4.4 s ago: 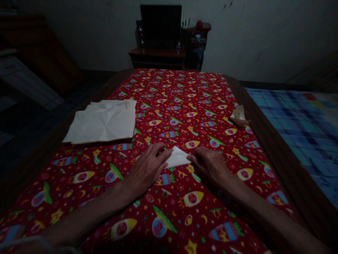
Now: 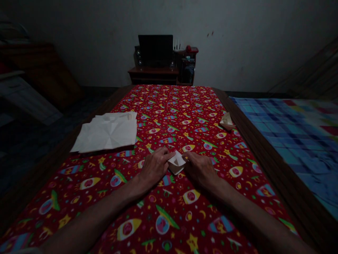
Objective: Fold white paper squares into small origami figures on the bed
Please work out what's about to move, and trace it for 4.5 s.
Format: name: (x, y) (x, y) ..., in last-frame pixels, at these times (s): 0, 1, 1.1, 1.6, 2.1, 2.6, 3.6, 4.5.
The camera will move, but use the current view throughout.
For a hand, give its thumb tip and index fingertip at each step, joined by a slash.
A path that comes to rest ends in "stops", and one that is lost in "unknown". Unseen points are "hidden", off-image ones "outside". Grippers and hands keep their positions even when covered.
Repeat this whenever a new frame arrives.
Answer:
left hand: (166, 160)/(177, 154) (174, 167)/(180, 165) (172, 168)/(175, 168) (172, 170)/(170, 169) (170, 170)/(173, 169) (172, 173)/(175, 173) (171, 166)/(169, 168) (168, 162)/(164, 162)
right hand: (187, 161)/(184, 159) (189, 163)/(187, 164) (187, 164)/(186, 164) (184, 170)/(180, 166) (183, 173)/(177, 168) (184, 170)/(181, 168) (183, 165)/(183, 168) (181, 160)/(185, 162)

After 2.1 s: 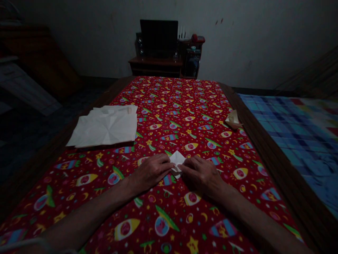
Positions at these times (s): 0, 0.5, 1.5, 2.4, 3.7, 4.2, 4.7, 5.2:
left hand: (172, 170)/(175, 169) (173, 172)/(176, 172) (172, 165)/(171, 167) (169, 160)/(165, 160) (170, 172)/(178, 164) (157, 173)/(167, 165) (172, 162)/(169, 158) (177, 156)/(174, 161)
right hand: (185, 173)/(178, 167) (186, 170)/(182, 167) (185, 165)/(185, 167) (182, 159)/(187, 161) (186, 170)/(183, 167) (191, 171)/(188, 166) (188, 166)/(189, 166) (188, 162)/(187, 157)

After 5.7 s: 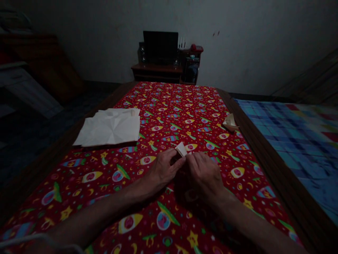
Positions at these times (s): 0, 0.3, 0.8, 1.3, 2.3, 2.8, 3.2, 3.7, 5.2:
folded white origami paper: (181, 151) (181, 154) (180, 165) (179, 163) (179, 161) (178, 159) stops
left hand: (184, 157)/(180, 162) (176, 152)/(175, 160) (178, 162)/(179, 161) (177, 169)/(176, 170) (176, 170)/(176, 169) (171, 160)/(167, 164) (171, 160)/(169, 162) (169, 170)/(181, 161) (174, 175)/(182, 164)
right hand: (190, 160)/(188, 164) (184, 163)/(183, 159) (186, 164)/(185, 164) (181, 170)/(184, 163) (187, 168)/(182, 166) (186, 160)/(189, 165) (185, 159)/(190, 163) (185, 159)/(189, 161) (192, 176)/(181, 164)

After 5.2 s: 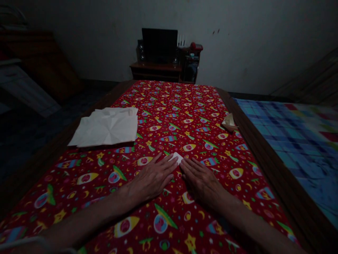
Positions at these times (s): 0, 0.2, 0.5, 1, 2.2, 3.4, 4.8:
folded white origami paper: (177, 159) (177, 159) (175, 159) (176, 155) (178, 152) (178, 162) (177, 162)
left hand: (172, 177)/(181, 165) (168, 173)/(176, 165) (169, 166)/(174, 157) (176, 157)/(178, 148) (179, 154)/(183, 150) (171, 161)/(178, 159) (179, 170)/(177, 164)
right hand: (190, 177)/(180, 165) (189, 173)/(180, 166) (180, 165)/(180, 165) (182, 162)/(179, 156) (183, 159)/(178, 151) (183, 164)/(180, 156) (183, 176)/(178, 174)

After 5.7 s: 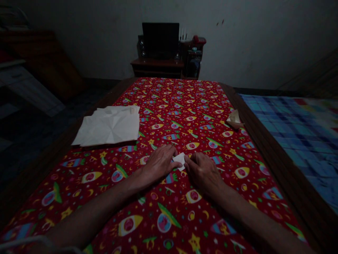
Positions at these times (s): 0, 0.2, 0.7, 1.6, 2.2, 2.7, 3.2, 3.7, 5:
folded white origami paper: (180, 162) (180, 162) (180, 162) (182, 166) (182, 166) (183, 165) (185, 165) (186, 164) (180, 164)
left hand: (181, 163)/(176, 158) (180, 158)/(176, 156) (181, 154)/(176, 148) (185, 156)/(184, 159) (185, 157)/(185, 157) (185, 157)/(184, 158) (182, 158)/(184, 160) (182, 157)/(184, 157) (180, 155)/(181, 158)
right hand: (187, 164)/(185, 158) (187, 165)/(183, 157) (187, 163)/(187, 163) (187, 158)/(189, 161) (188, 158)/(189, 161) (188, 160)/(188, 162) (190, 162)/(192, 166) (191, 159)/(190, 161) (191, 163)/(187, 155)

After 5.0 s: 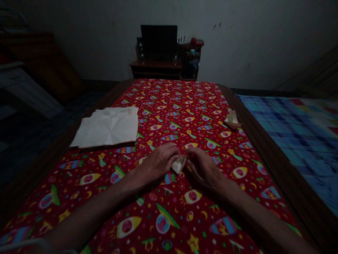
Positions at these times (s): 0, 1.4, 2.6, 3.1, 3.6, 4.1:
left hand: (179, 156)/(179, 158) (172, 169)/(177, 163) (172, 165)/(175, 168) (172, 163)/(178, 164) (176, 169)/(178, 169) (174, 168)/(176, 167)
right hand: (189, 163)/(186, 155) (188, 169)/(183, 168) (189, 170)/(188, 171) (191, 168)/(190, 171) stops

